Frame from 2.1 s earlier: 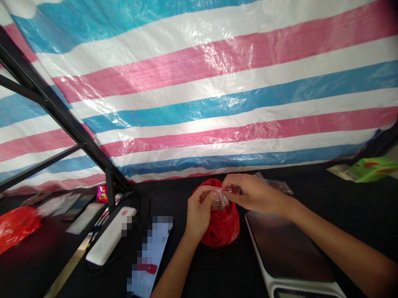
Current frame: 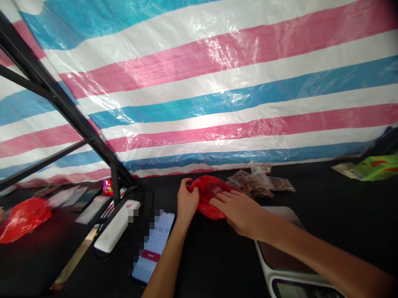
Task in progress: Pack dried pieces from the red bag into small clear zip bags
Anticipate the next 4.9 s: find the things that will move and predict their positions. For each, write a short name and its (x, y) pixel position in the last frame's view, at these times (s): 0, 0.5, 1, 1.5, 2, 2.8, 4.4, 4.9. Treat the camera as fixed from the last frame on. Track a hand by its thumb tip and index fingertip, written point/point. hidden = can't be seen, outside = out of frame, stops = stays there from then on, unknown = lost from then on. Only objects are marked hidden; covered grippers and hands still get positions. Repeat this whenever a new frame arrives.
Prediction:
red plastic bag: (210, 197) (213, 198) (216, 203) (221, 210) (213, 205) (212, 207) (211, 209) (214, 212)
small clear plastic cup: (216, 191) (216, 191) (216, 191) (234, 188) (245, 186) (266, 184) (284, 196) (284, 196)
small clear zip bag: hidden hidden hidden hidden hidden hidden (237, 181) (233, 190)
left hand: (195, 187)/(193, 179) (194, 196)/(196, 177) (209, 199)/(215, 192) (204, 202)/(207, 193) (217, 198)/(222, 191) (226, 206)/(232, 203) (229, 204)/(238, 197) (236, 201)/(239, 196)
right hand: (227, 217)/(210, 208) (236, 212)/(218, 209) (218, 208)/(229, 210) (227, 204)/(220, 202) (250, 198)/(243, 192) (282, 192)/(261, 186) (243, 178)/(245, 181) (242, 198)/(244, 199)

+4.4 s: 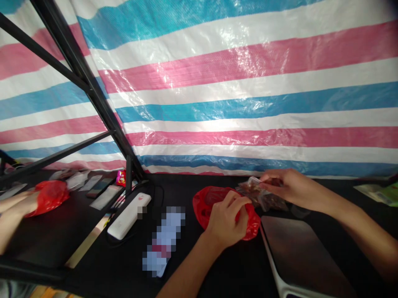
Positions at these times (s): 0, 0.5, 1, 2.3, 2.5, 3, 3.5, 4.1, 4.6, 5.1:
red plastic bag: (224, 212) (230, 217) stops
small clear zip bag: (252, 188) (248, 196) (250, 205) (251, 208) (251, 210) (250, 208) (250, 209) (239, 197) (234, 195) (236, 198)
left hand: (244, 209)/(253, 204) (252, 207)/(255, 202) (250, 205)/(252, 206) (256, 209)/(251, 212) (256, 209)/(251, 211) (258, 209)/(251, 210) (251, 213)/(251, 215) (231, 195)/(233, 195) (219, 196)/(222, 186) (233, 211)/(239, 185)
right hand: (260, 185)/(260, 189) (258, 205)/(259, 207) (252, 211)/(251, 216) (255, 213)/(255, 218) (255, 213)/(254, 218) (255, 214)/(253, 216) (255, 213)/(259, 222) (254, 213)/(245, 187) (250, 218)/(238, 193) (248, 224)/(234, 201)

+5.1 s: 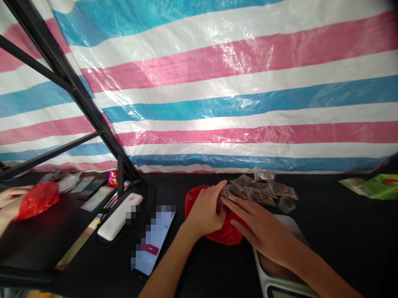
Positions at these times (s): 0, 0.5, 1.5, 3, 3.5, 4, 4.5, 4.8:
red plastic bag: (216, 216) (216, 216) (216, 216) (216, 216) (214, 213) (214, 208) stops
small clear zip bag: (225, 195) (227, 199) (222, 197) (229, 205) (279, 176) (297, 183) (303, 186) (303, 186)
small clear zip bag: (284, 191) (284, 191) (284, 191) (284, 191) (284, 191) (284, 191) (281, 188) (272, 175)
left hand: (221, 208)/(227, 182) (225, 208)/(229, 183) (223, 204)/(226, 180) (229, 208)/(233, 190) (238, 227)/(244, 215) (240, 222)/(246, 206) (240, 212)/(244, 202) (233, 203)/(238, 195)
right hand: (234, 221)/(222, 199) (237, 215)/(224, 194) (241, 213)/(227, 193) (245, 206)/(237, 197) (294, 178)/(294, 178) (300, 184)/(299, 180) (290, 189)/(288, 189) (282, 180)/(279, 177)

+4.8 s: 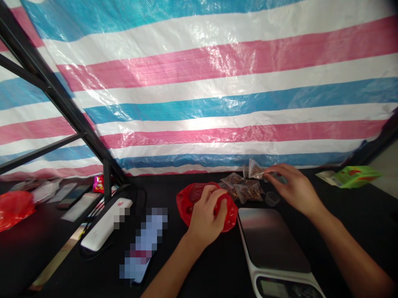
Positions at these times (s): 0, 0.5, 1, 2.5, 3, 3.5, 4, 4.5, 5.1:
small clear zip bag: (257, 171) (229, 193) (229, 196) (226, 196) (227, 198) (229, 197) (227, 197) (217, 190) (217, 192)
left hand: (224, 201)/(228, 193) (226, 193)/(224, 199) (233, 201)/(230, 202) (231, 200)/(226, 207) (231, 200)/(228, 206) (234, 202)/(231, 208) (234, 203)/(230, 208) (214, 192)/(213, 195) (211, 209)/(218, 184)
right hand: (268, 176)/(265, 173) (244, 197)/(237, 194) (234, 203)/(231, 201) (232, 205)/(228, 201) (231, 207)/(227, 196) (232, 202)/(230, 194) (231, 202)/(228, 196) (233, 202)/(227, 187) (228, 208)/(222, 185)

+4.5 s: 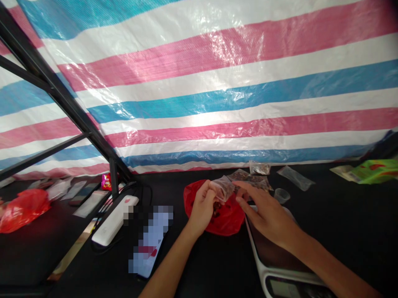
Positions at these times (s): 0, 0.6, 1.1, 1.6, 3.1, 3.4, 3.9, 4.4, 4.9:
small clear zip bag: (223, 189) (221, 191) (218, 190) (217, 190) (262, 171) (286, 177) (289, 180) stops
small clear zip bag: hidden hidden hidden hidden (252, 190) (252, 190) (251, 188) (246, 187) (237, 195)
left hand: (219, 190)/(218, 193) (216, 207)/(223, 182) (221, 196)/(219, 176) (222, 197)/(220, 190) (218, 191)/(216, 174) (216, 190)/(216, 175) (216, 190)/(218, 178) (224, 190)/(226, 187) (237, 198)/(234, 200)
right hand: (239, 200)/(233, 184) (234, 206)/(227, 182) (234, 211)/(223, 188) (237, 211)/(220, 195) (279, 169)/(271, 163) (296, 169)/(295, 169) (260, 189)/(254, 182) (253, 187)/(247, 185) (243, 196)/(239, 191)

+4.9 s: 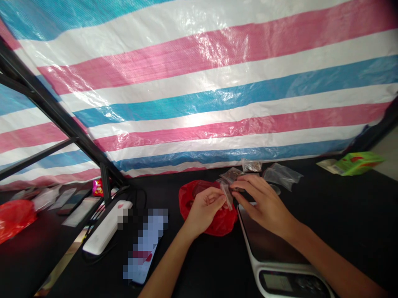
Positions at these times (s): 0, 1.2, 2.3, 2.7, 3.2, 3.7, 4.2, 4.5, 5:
small clear zip bag: (227, 195) (214, 188) (217, 193) (217, 189) (211, 190) (209, 188) stops
left hand: (230, 197)/(228, 199) (203, 185)/(203, 190) (224, 207)/(222, 183) (216, 197)/(215, 184) (216, 200)/(212, 190) (213, 197)/(212, 189) (213, 196)/(211, 182) (212, 195)/(211, 182) (212, 196)/(212, 178)
right hand: (236, 195)/(232, 189) (232, 201)/(227, 181) (233, 197)/(229, 195) (234, 198)/(226, 195) (230, 205)/(216, 189) (230, 204)/(216, 188) (234, 204)/(218, 187) (248, 208)/(219, 186) (241, 203)/(218, 188)

